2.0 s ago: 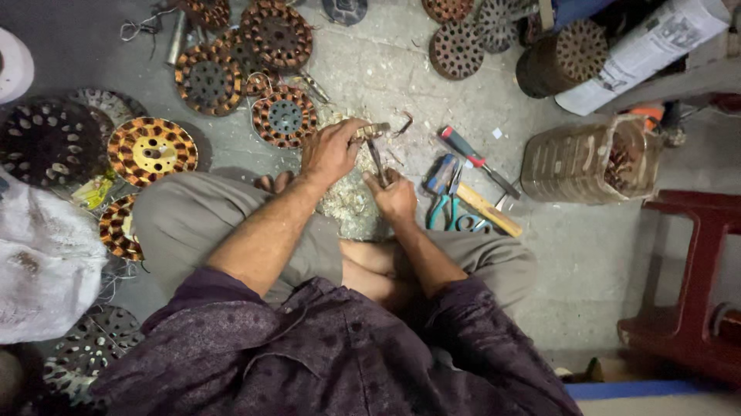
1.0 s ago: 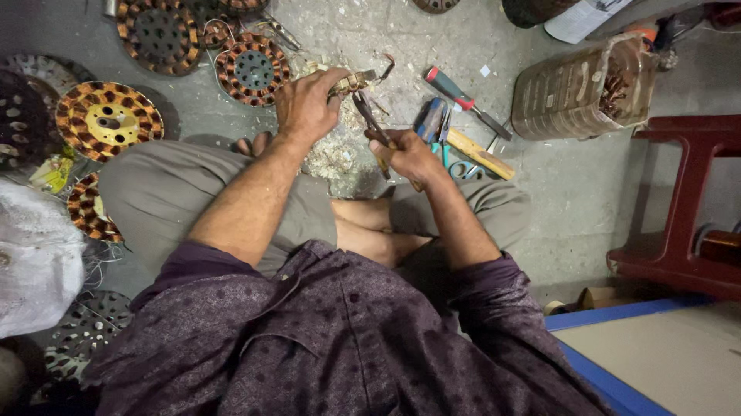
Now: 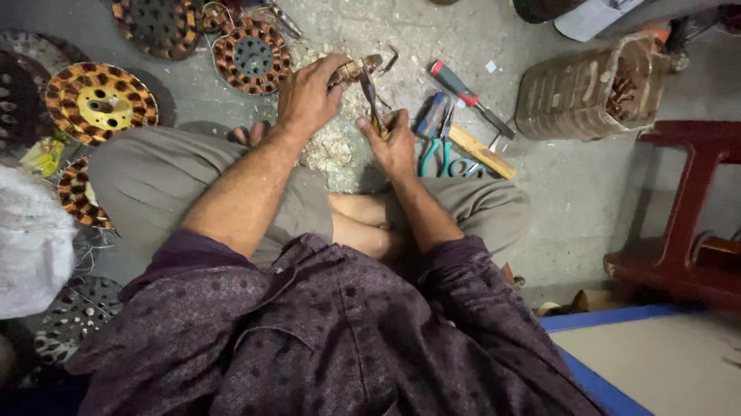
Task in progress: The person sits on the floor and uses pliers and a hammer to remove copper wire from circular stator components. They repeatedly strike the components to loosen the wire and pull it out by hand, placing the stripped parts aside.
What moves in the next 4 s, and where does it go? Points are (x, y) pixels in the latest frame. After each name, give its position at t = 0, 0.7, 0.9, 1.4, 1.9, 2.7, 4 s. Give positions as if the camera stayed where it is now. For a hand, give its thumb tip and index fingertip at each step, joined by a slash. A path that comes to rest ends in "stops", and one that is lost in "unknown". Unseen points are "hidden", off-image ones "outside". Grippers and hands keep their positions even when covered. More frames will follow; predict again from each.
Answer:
right hand: (360, 117)/(387, 119) (373, 139)/(370, 130) (376, 138)/(371, 130) (359, 119)/(381, 125) (370, 132)/(373, 140) (369, 129)/(388, 124) (365, 138)/(366, 126)

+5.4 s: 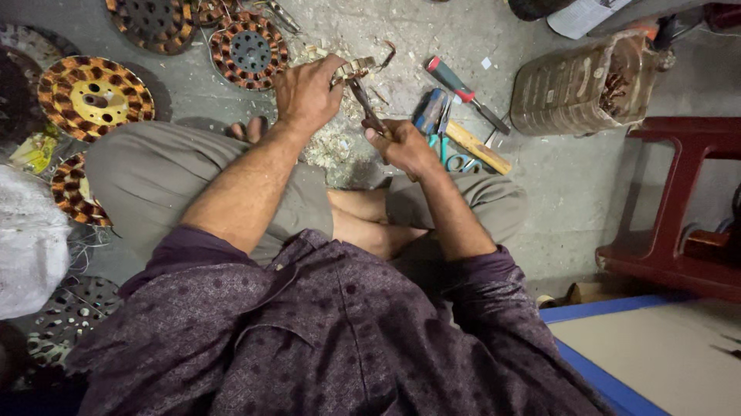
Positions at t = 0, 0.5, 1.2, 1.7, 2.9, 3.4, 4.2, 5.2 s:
right hand: (366, 134)/(368, 138) (356, 126)/(371, 125) (361, 124)/(376, 132) (367, 137)/(366, 129) (367, 135)/(360, 123) (372, 135)/(370, 124) (352, 116)/(374, 114) (365, 128)/(370, 121)

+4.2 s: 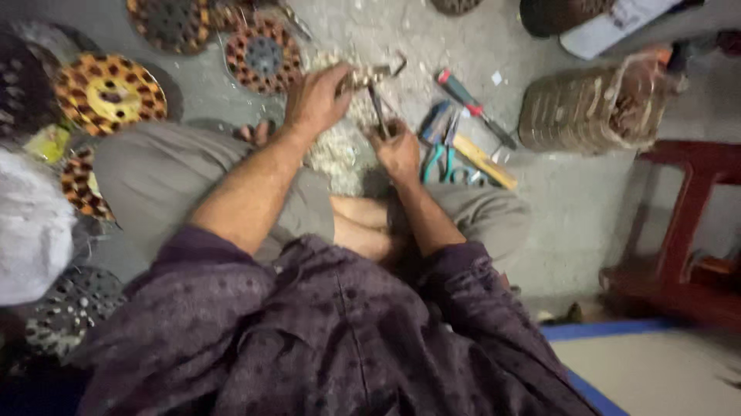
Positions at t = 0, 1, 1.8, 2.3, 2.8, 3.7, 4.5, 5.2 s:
right hand: (360, 124)/(382, 123) (372, 136)/(377, 130) (359, 133)/(386, 134) (373, 135)/(379, 150) (370, 143)/(376, 151) (366, 131)/(380, 117) (370, 134)/(387, 130) (357, 127)/(382, 128)

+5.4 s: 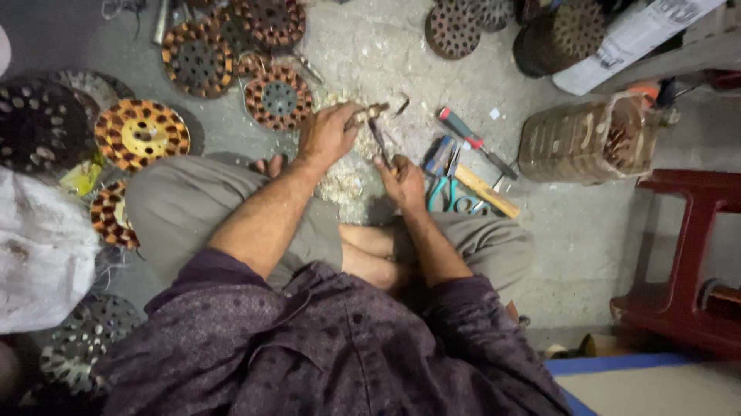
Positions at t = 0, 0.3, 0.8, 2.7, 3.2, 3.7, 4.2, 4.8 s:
cream stator with inner copper coils: (359, 116) (359, 114) (359, 114) hidden hidden hidden (350, 79) (357, 87)
yellow-handled cutting pliers: (383, 150) (381, 150) (378, 154) (366, 191) stops
teal-handled long-nose pliers: (445, 184) (445, 184) (445, 184) (445, 184) (445, 184) (445, 184) (451, 171) (388, 173)
right hand: (372, 157)/(391, 168) (378, 169)/(380, 173) (373, 165)/(384, 159) (385, 248)/(380, 237) (363, 274)/(354, 260) (386, 232)/(392, 226) (440, 169)/(453, 176) (385, 176)/(380, 189)

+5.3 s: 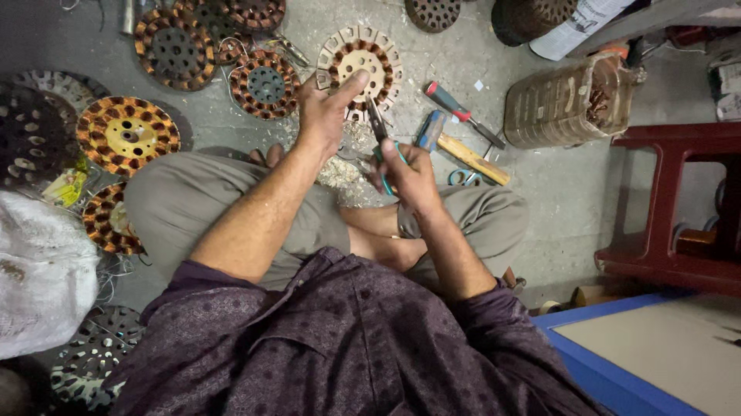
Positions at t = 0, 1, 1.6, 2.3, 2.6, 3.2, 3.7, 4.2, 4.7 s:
cream stator with inner copper coils: (359, 73) (384, 92) (373, 93) (369, 97) (371, 96) (393, 128) (345, 92) (349, 93) (357, 91)
teal-handled long-nose pliers: (384, 143) (428, 110) (378, 159) (415, 163) (408, 159) (404, 197) (562, 155) (538, 148) (403, 155)
left hand: (362, 80)/(329, 72) (374, 81)/(389, 97) (364, 93)/(354, 87) (373, 93)/(353, 74) (379, 97)/(358, 73) (396, 128)/(393, 103) (350, 93)/(338, 81) (361, 91)/(351, 72) (369, 91)/(356, 75)
right hand: (390, 143)/(381, 168) (397, 119)/(418, 113) (373, 171)/(386, 164) (406, 167)/(414, 178) (406, 162)/(407, 181) (417, 186)/(410, 214) (542, 158)/(545, 165) (524, 150)/(519, 158) (394, 162)/(399, 174)

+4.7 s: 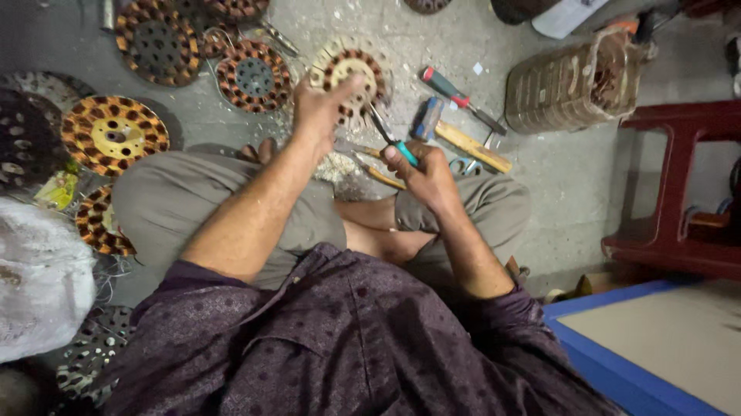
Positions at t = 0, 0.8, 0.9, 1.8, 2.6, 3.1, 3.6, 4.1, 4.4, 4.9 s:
cream stator with inner copper coils: (348, 81) (364, 92) (345, 87) (341, 80) (369, 88) (375, 95) (342, 80) (344, 83) (350, 81) (370, 93)
teal-handled long-nose pliers: (397, 146) (389, 222) (417, 184) (405, 151) (388, 168) (388, 158) (620, 120) (422, 150) (400, 149) (392, 170)
left hand: (360, 81)/(346, 63) (371, 90)/(352, 68) (356, 83)/(317, 64) (344, 73)/(324, 59) (370, 86)/(363, 61) (383, 103)/(373, 91) (346, 84)/(324, 67) (353, 80)/(316, 68) (358, 78)/(347, 64) (370, 94)/(374, 76)
right hand: (389, 153)/(395, 165) (405, 215)/(408, 231) (422, 194)/(423, 207) (403, 158)/(403, 166) (406, 155)/(391, 181) (380, 167)/(397, 168) (591, 134)/(610, 127) (419, 160)/(417, 164) (390, 156)/(388, 161) (409, 161)/(398, 191)

